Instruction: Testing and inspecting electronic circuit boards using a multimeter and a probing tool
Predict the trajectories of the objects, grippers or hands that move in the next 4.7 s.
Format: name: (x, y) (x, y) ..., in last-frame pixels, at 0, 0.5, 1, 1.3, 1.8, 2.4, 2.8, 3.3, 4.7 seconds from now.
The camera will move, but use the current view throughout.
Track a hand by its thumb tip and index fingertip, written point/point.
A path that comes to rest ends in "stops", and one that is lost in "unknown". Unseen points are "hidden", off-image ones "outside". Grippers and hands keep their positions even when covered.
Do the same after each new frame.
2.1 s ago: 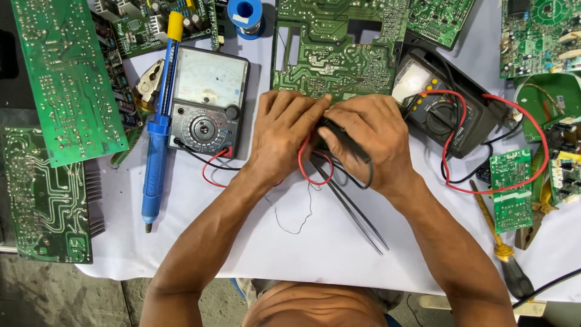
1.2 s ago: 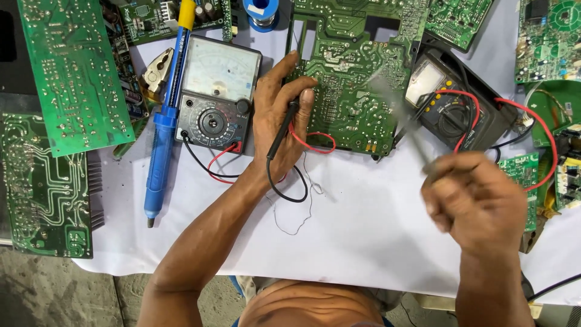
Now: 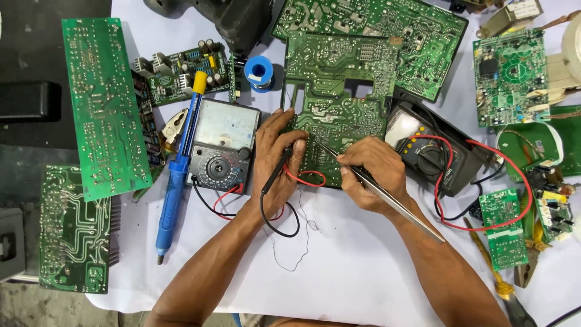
long metal tweezers: (381, 191) (391, 185) (385, 188) (383, 188) (373, 181) (385, 189) (377, 183) (376, 182) (399, 182)
black multimeter probe: (277, 169) (293, 181) (294, 181) (276, 174) (275, 172) (278, 173) stops
left hand: (301, 141)/(307, 134) (317, 149)/(323, 136) (316, 147)/(322, 133) (293, 139)/(300, 121) (294, 140)/(302, 123) (297, 140)/(303, 124) stops
right hand: (341, 162)/(341, 164) (345, 158)/(342, 157) (333, 155)/(331, 150) (336, 157)/(335, 154) (338, 152)/(335, 144) (343, 155)/(342, 150) (344, 150)/(342, 144) (343, 150)/(341, 143) (362, 145)/(365, 142)

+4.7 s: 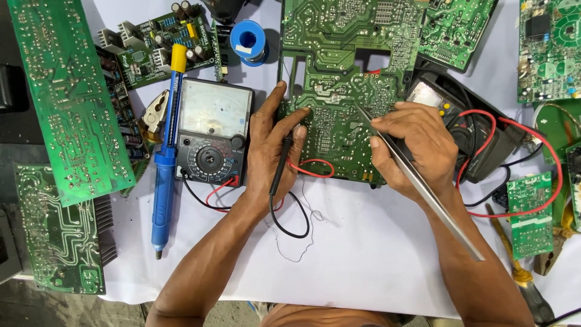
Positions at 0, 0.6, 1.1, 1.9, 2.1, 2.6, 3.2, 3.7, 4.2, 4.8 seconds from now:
long metal tweezers: (419, 182) (426, 187) (434, 183) (433, 174) (428, 174) (426, 179) (434, 181) (421, 171) (424, 179) (418, 173)
right hand: (374, 132)/(378, 128) (390, 135)/(392, 128) (396, 130)/(397, 125) (400, 123)/(400, 114) (392, 126)/(395, 115) (395, 128)/(394, 120) (396, 131)/(395, 121) (394, 125)/(393, 112) (391, 130)/(389, 117) (386, 132)/(382, 119)

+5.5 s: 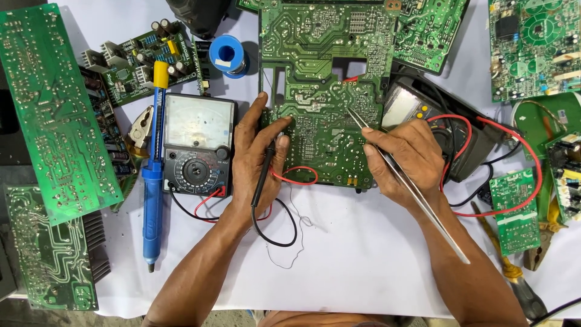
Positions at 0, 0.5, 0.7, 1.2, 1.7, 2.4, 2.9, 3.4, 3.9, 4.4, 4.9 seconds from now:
long metal tweezers: (408, 185) (405, 187) (405, 186) (416, 193) (399, 216) (421, 203) (421, 202) (411, 201) (407, 200) (419, 201) (415, 201)
black multimeter probe: (261, 177) (262, 177) (261, 177) (262, 178) (300, 218) (297, 193) stops
left hand: (283, 137)/(289, 119) (283, 138)/(289, 119) (283, 137)/(289, 119) (284, 138)/(290, 119) (321, 172)/(320, 161) (299, 149)/(300, 132) stops
right hand: (368, 143)/(364, 131) (373, 140)/(370, 130) (374, 140)/(371, 130) (379, 143)/(374, 136) (339, 187)/(331, 179) (365, 139)/(367, 137) (367, 141)/(364, 136) (361, 142)/(359, 135) (362, 141)/(362, 132) (366, 141)/(365, 136) (365, 141)/(365, 137)

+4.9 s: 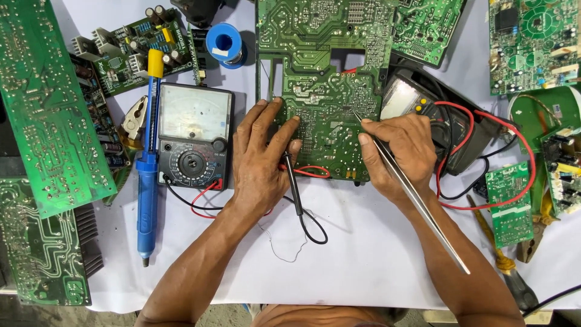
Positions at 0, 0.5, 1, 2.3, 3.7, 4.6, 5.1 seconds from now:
long metal tweezers: (411, 192) (412, 191) (406, 188) (405, 190) (383, 193) (365, 204) (375, 194)
black multimeter probe: (292, 183) (293, 184) (294, 184) (293, 184) (291, 185) (288, 187) (276, 188)
large green circuit board with cutouts: (320, 84) (320, 84) (320, 84) (320, 84) (320, 84) (320, 84) (334, 83)
right hand: (362, 132)/(362, 127) (360, 134)/(361, 126) (360, 131)/(361, 123) (365, 129)/(364, 124) (339, 146)/(338, 131) (321, 158)/(321, 147) (337, 146)/(339, 131)

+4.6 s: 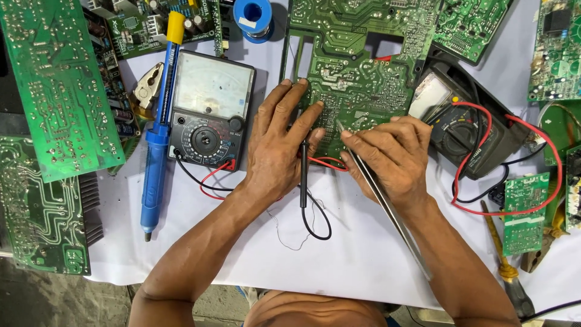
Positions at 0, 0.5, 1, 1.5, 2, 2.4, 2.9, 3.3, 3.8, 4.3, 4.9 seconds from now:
long metal tweezers: (384, 200) (394, 191) (406, 206) (410, 208) (407, 206) (398, 204) (396, 200) (394, 204) (393, 206) (391, 201) (391, 199)
large green circuit board with cutouts: (354, 69) (367, 70) stops
left hand: (322, 127)/(322, 105) (326, 130)/(329, 107) (328, 132)/(327, 109) stops
right hand: (342, 148)/(344, 137) (360, 138)/(364, 122) (346, 154)/(346, 142) (348, 153)/(348, 144) (347, 154)/(347, 144) (350, 151)/(350, 140) (349, 149)/(348, 138) (346, 152)/(347, 141) (344, 155)/(345, 144) (342, 152)/(344, 140) (350, 145)/(352, 131)

